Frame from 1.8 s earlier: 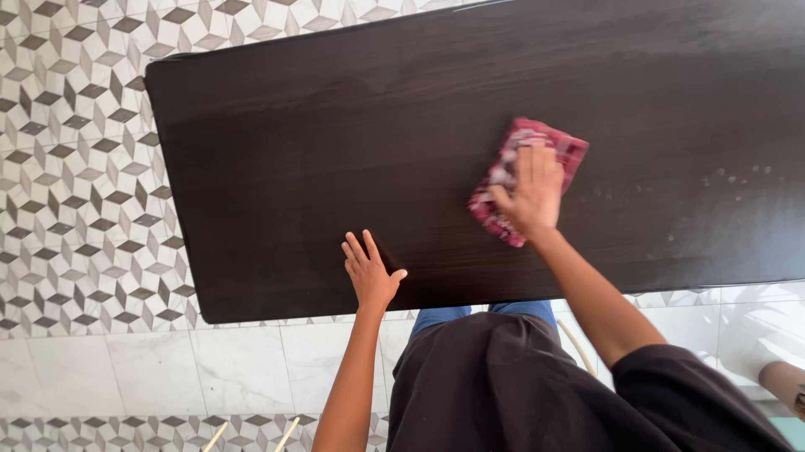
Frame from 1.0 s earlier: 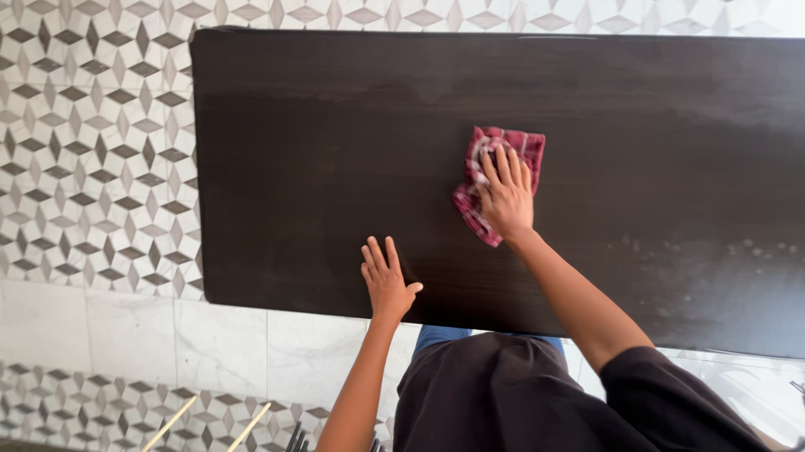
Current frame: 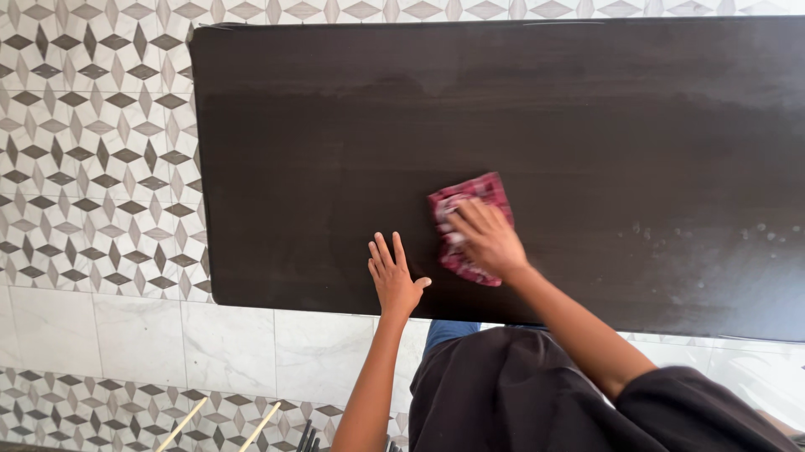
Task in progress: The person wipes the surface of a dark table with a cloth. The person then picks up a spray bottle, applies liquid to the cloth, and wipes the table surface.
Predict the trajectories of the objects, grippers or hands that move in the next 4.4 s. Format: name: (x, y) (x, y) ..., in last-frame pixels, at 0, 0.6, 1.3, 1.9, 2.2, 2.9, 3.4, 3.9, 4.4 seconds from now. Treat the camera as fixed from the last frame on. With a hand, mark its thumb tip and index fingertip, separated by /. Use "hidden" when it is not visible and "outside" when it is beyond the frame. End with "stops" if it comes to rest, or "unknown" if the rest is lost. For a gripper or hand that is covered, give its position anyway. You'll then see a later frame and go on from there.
red plaid cloth: (472, 227) (475, 254) (524, 288) (515, 286) (595, 280) (598, 261) (544, 258) (513, 182) (523, 140)
left hand: (429, 278)/(393, 233) (430, 280)/(394, 234) (443, 277)/(415, 228) (467, 278)/(454, 223) (465, 276)/(453, 223) (464, 275)/(452, 222) (463, 271)/(449, 217) stops
right hand: (462, 238)/(454, 208) (466, 268)/(457, 242) (514, 315)/(507, 285) (507, 311)/(501, 281) (574, 285)/(581, 258) (574, 260)/(587, 234) (531, 267)/(529, 235) (496, 187)/(501, 157) (499, 147)/(506, 113)

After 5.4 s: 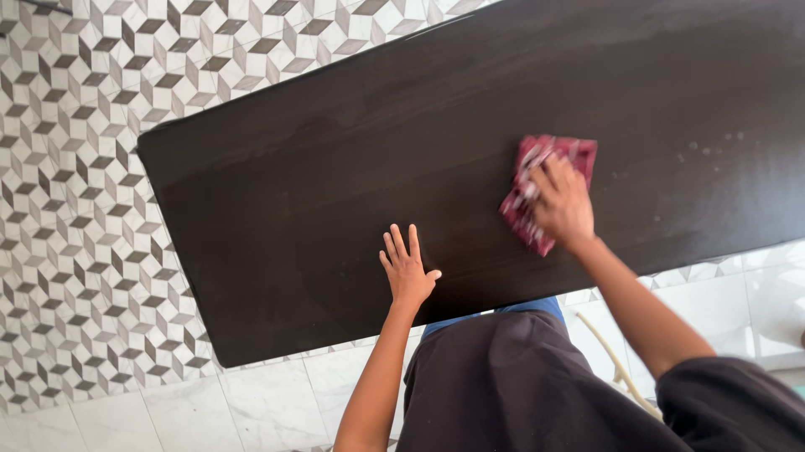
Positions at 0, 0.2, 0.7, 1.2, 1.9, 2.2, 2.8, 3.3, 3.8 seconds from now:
red plaid cloth: (548, 190) (549, 152) (642, 183) (496, 255) (406, 238) (348, 289) (637, 235) (465, 297) (558, 259)
left hand: (438, 273)/(408, 226) (438, 274)/(407, 227) (437, 274)/(407, 228) (437, 276)/(411, 233) (397, 342)/(362, 325) (380, 340)/(343, 325) (418, 297)/(395, 266) (444, 280)/(435, 248) (464, 296)/(439, 247)
right hand: (532, 195)/(529, 167) (526, 160)/(531, 132) (617, 189)/(628, 159) (493, 274)/(478, 246) (395, 257)/(381, 229) (352, 307)/(328, 289) (614, 233)/(647, 212) (452, 320)/(453, 288) (528, 268)/(547, 238)

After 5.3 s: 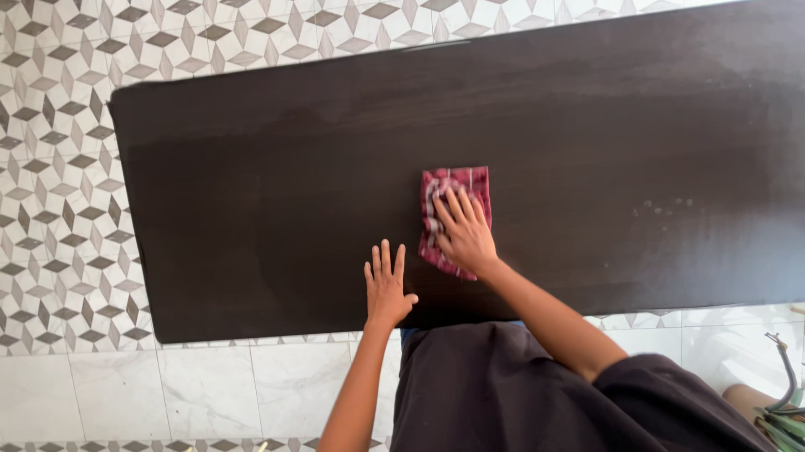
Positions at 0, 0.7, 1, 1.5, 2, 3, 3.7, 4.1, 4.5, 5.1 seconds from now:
red plaid cloth: (455, 218) (444, 172) (520, 148) (456, 219) (524, 210) (477, 284) (479, 276) (678, 298) (599, 282) (538, 289)
right hand: (444, 233)/(443, 198) (432, 186)/(435, 149) (494, 159)/(513, 122) (442, 239)/(441, 201) (496, 218)/(505, 189) (465, 305)/(458, 278) (471, 298)/(463, 271) (648, 306)/(671, 285) (571, 295)/(583, 272) (524, 305)/(526, 283)

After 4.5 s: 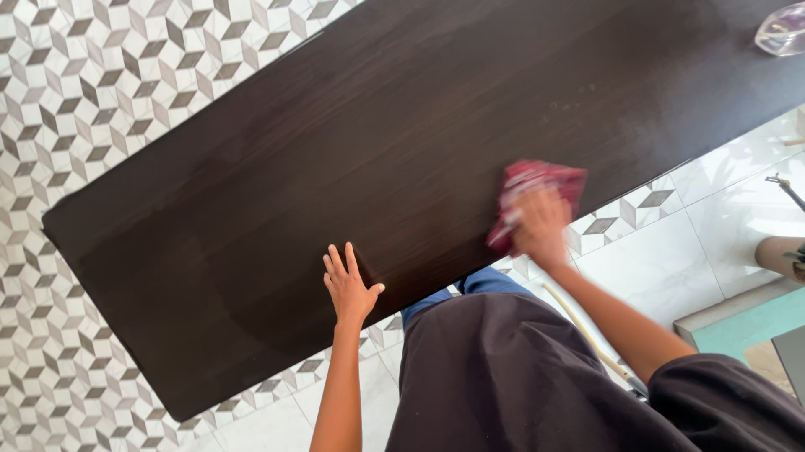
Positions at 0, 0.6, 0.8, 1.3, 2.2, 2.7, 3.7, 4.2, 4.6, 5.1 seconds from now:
red plaid cloth: (535, 205) (478, 233) (527, 212) (349, 240) (578, 133) (426, 237) (453, 238) (482, 179) (458, 223) (403, 197)
left hand: (381, 286)/(346, 245) (388, 284)/(354, 245) (387, 283)/(354, 248) (390, 329)/(353, 314) (391, 289)/(358, 272) (415, 267)/(397, 236) (432, 269)/(407, 234) (433, 269)/(404, 236) stops
right hand: (516, 227)/(516, 201) (472, 253)/(462, 232) (509, 226)/(510, 200) (354, 267)/(329, 252) (555, 135)/(567, 107) (429, 262)/(409, 241) (458, 263)/(438, 240) (465, 202)/(457, 171) (459, 242)/(440, 218) (405, 215)/(384, 194)

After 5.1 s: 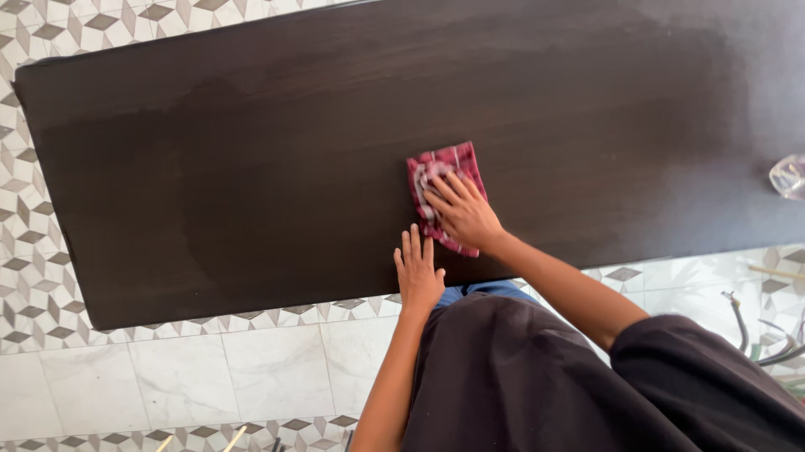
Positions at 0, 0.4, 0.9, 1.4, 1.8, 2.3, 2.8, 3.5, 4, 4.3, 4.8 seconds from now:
red plaid cloth: (447, 196) (469, 124) (468, 157) (459, 153) (512, 99) (491, 128) (458, 134) (458, 148) (472, 122) (502, 181) (484, 173)
left hand: (442, 271)/(427, 234) (452, 269)/(436, 230) (451, 272)/(438, 230) (462, 251)/(439, 205) (457, 249)/(432, 201) (454, 250)/(429, 202) (452, 253)/(429, 204) (453, 251)/(429, 202) (456, 252)/(432, 204) (460, 252)/(437, 203) (462, 251)/(439, 200)
right hand: (442, 213)/(430, 187) (453, 139)/(448, 106) (457, 172)/(452, 139) (453, 168)/(444, 137) (483, 115)/(493, 75) (472, 140)/(471, 105) (445, 151)/(439, 119) (447, 164)/(437, 135) (459, 144)/(450, 116) (495, 200)/(482, 172) (476, 197)/(463, 171)

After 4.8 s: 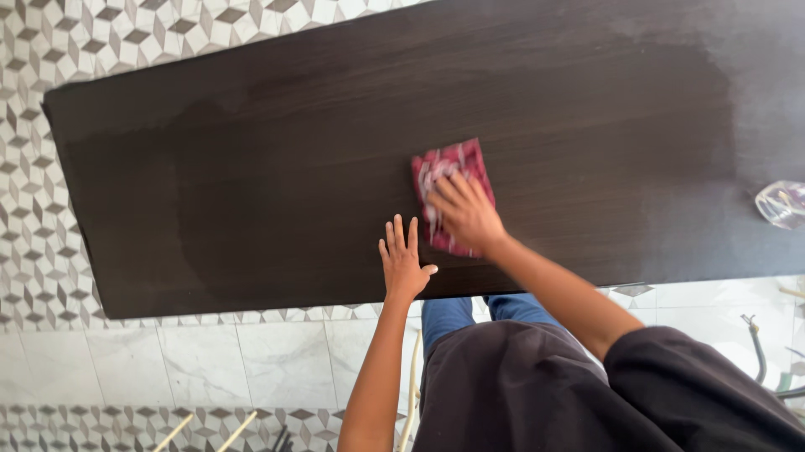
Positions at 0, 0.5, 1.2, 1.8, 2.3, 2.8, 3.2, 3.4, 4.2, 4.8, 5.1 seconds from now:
red plaid cloth: (453, 196) (491, 205) (519, 250) (543, 279) (505, 265) (476, 255) (451, 269) (571, 274) (549, 274) (673, 263) (616, 266)
left hand: (435, 269)/(412, 219) (433, 271)/(410, 223) (414, 273)/(409, 228) (421, 272)/(410, 229) (417, 270)/(409, 227) (412, 267)/(403, 224) (422, 256)/(407, 235) (426, 265)/(405, 230) (447, 270)/(430, 227) (473, 280)/(438, 235) (479, 286)/(445, 241)
right hand: (445, 218)/(431, 194) (470, 219)/(468, 193) (497, 258)/(498, 232) (528, 301)/(523, 277) (483, 283)/(482, 255) (465, 275)/(455, 254) (442, 302)/(431, 276) (552, 294)/(549, 271) (522, 285)/(548, 258) (640, 269)/(670, 246) (597, 285)/(601, 254)

